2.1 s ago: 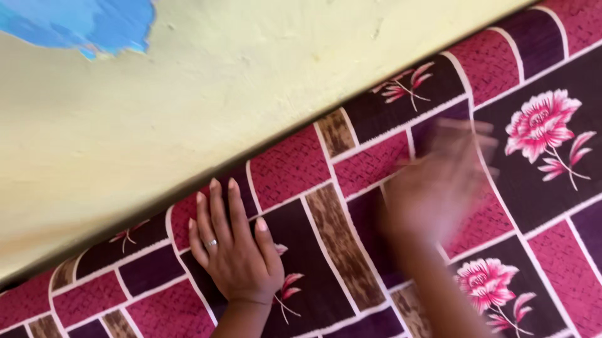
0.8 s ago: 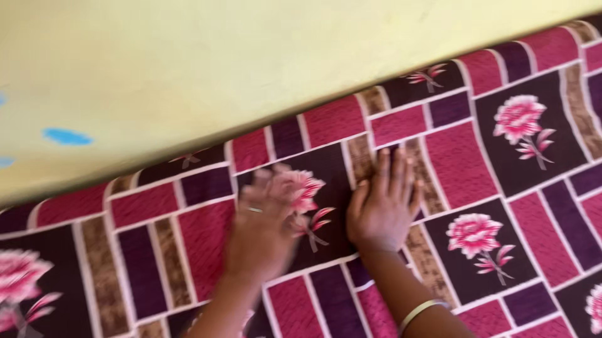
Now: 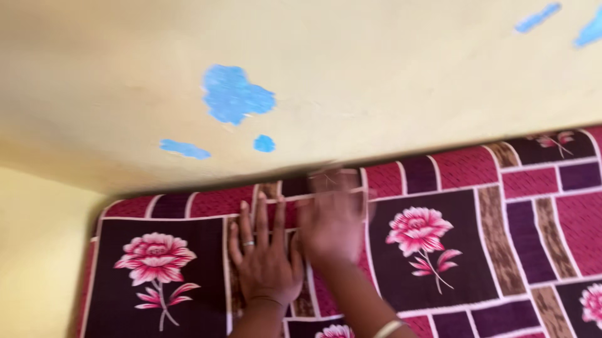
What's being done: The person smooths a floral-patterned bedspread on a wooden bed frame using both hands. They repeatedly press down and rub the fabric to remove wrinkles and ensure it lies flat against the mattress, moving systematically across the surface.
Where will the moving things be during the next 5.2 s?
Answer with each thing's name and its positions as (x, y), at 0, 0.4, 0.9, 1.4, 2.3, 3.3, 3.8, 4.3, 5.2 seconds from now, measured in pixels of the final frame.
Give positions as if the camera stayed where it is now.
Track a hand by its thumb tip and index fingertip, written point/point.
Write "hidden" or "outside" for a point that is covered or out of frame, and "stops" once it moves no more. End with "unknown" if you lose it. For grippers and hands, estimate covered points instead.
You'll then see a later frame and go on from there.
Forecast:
pink and purple floral bedspread: (367, 253) (340, 263) (334, 268) (336, 279) (339, 293) (371, 296) (421, 300) (431, 302) outside
left hand: (296, 233)/(278, 197) (286, 235)/(271, 197) (409, 298)/(405, 257) (181, 261)/(154, 237) (283, 320)/(259, 293) (388, 319)/(367, 280) (380, 328)/(360, 284) (374, 332)/(355, 288) (484, 336)/(457, 290)
right hand: (317, 201)/(329, 172) (435, 264)/(477, 247) (428, 267)/(470, 249) (436, 268)/(477, 248) (431, 268)/(471, 248) (415, 268)/(453, 246) outside (475, 306)/(477, 280) outside

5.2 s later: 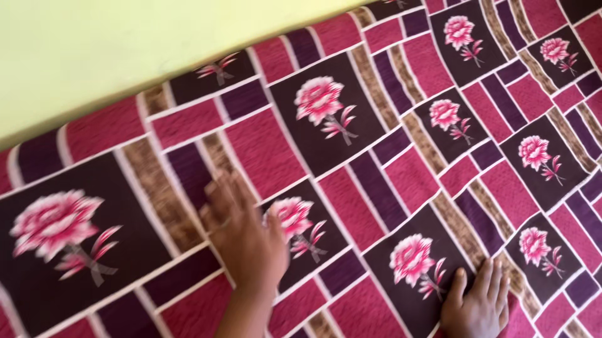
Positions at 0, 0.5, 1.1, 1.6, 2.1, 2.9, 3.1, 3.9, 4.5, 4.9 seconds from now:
pink and purple floral bedspread: (348, 192) (390, 205) (419, 165) (425, 143) (429, 119) (439, 129) (439, 126) (425, 121) (437, 116) (422, 101)
left hand: (272, 208)/(233, 176) (456, 280)/(465, 238) (354, 134)/(343, 100) (350, 132)/(339, 99) (351, 132)/(338, 98) (326, 138)/(316, 106) (298, 145)/(290, 112) (485, 123)/(475, 92) (397, 76)/(384, 49) (401, 71)/(387, 44)
right hand: (460, 270)/(493, 259) (442, 322)/(477, 308) (437, 289)/(469, 280) (420, 196)/(431, 172) (380, 158)/(381, 137) (497, 174)/(520, 161) (477, 179)/(502, 167) (460, 188)/(486, 172) (455, 183)/(480, 167) (441, 198)/(463, 187)

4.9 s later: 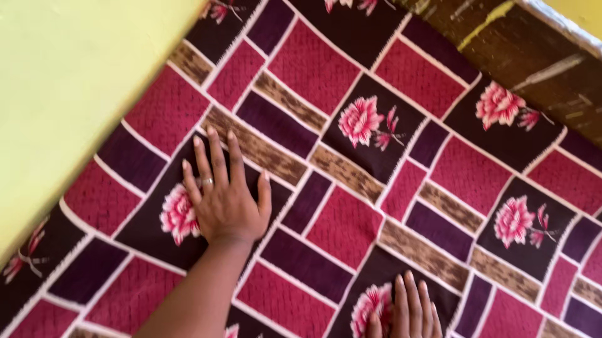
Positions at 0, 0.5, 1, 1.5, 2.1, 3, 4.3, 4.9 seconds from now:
pink and purple floral bedspread: (315, 188) (303, 179) (295, 157) (289, 150) (295, 151) (292, 162) (438, 204) (496, 226)
left hand: (262, 173)/(228, 134) (258, 174)/(225, 132) (255, 179)/(223, 134) (254, 182)/(222, 137) (260, 183)/(229, 136) (255, 181)/(221, 134) (342, 156)/(308, 135) (522, 202)/(522, 155)
right hand: (376, 308)/(402, 282) (322, 275)/(312, 232) (285, 186)/(277, 155) (321, 145)/(328, 108) (460, 121)/(511, 113) (388, 205)/(417, 182) (507, 273)/(546, 252) (508, 267)/(550, 247)

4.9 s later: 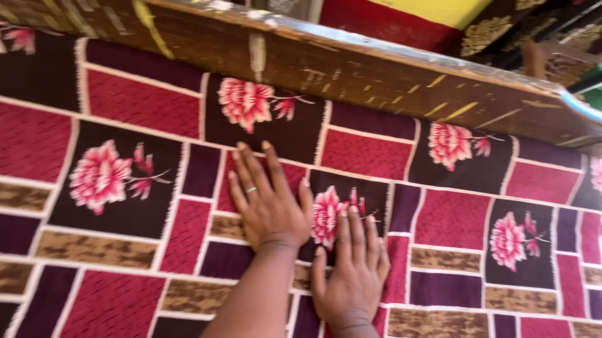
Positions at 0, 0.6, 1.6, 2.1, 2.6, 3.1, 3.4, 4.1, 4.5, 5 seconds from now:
pink and purple floral bedspread: (282, 221) (323, 205) (346, 191) (348, 201) (395, 203) (431, 189) (437, 184) (456, 175) (453, 172) (468, 160)
left hand: (303, 180)/(263, 142) (302, 179)/(264, 139) (301, 176)/(263, 137) (295, 171)/(256, 132) (292, 167)/(256, 128) (286, 150)/(245, 129) (450, 146)/(415, 132) (460, 170)/(465, 128) (461, 167)/(464, 125) (466, 171)/(473, 125)
right hand: (322, 251)/(345, 211) (475, 222)/(503, 202) (403, 232)/(417, 210) (530, 246)/(551, 224) (540, 255)/(561, 234) (530, 248)/(559, 228) (530, 244)/(555, 225) (522, 240)/(550, 220) (520, 238)/(545, 218) (481, 169)/(500, 138)

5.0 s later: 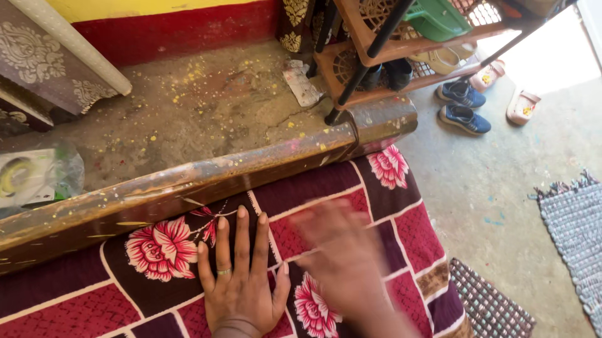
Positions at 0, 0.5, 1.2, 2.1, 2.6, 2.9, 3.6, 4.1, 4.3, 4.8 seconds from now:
pink and purple floral bedspread: (273, 263) (274, 263) (292, 280) (286, 274) (287, 274) (300, 276) (300, 283) (337, 324) (320, 312) (311, 337)
left hand: (286, 266)/(261, 218) (283, 267)/(262, 219) (284, 274)/(259, 224) (280, 270)/(253, 220) (283, 269)/(256, 220) (284, 266)/(257, 217) (282, 273)/(255, 223) (287, 281)/(263, 233) (320, 290)/(304, 268) outside
right hand: (301, 256)/(299, 218) (353, 199)/(369, 167) (368, 329)/(381, 295) outside/(470, 319) (491, 334)/(491, 335) (355, 315)/(359, 296) outside/(484, 332) outside outside outside

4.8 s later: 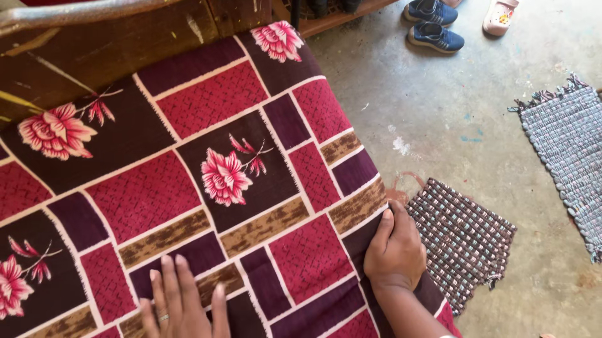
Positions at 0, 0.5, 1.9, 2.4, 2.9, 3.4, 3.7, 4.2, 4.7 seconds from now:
pink and purple floral bedspread: (207, 197) (195, 217) (181, 228) (185, 223) (188, 232) (202, 253) (208, 270) (186, 305) (185, 294)
left hand: (219, 284)/(176, 256) (228, 290)/(191, 256) (224, 291)/(184, 258) (217, 284)/(179, 252) (222, 283)/(185, 250) (224, 279)/(185, 242) (224, 263)/(187, 231) outside/(204, 337) outside
right hand: (390, 213)/(394, 201) (363, 235)/(377, 213) (280, 282)/(281, 251) (412, 270)/(434, 255) (352, 225)/(357, 197) (345, 327)/(359, 285) (449, 325)/(473, 295) outside outside

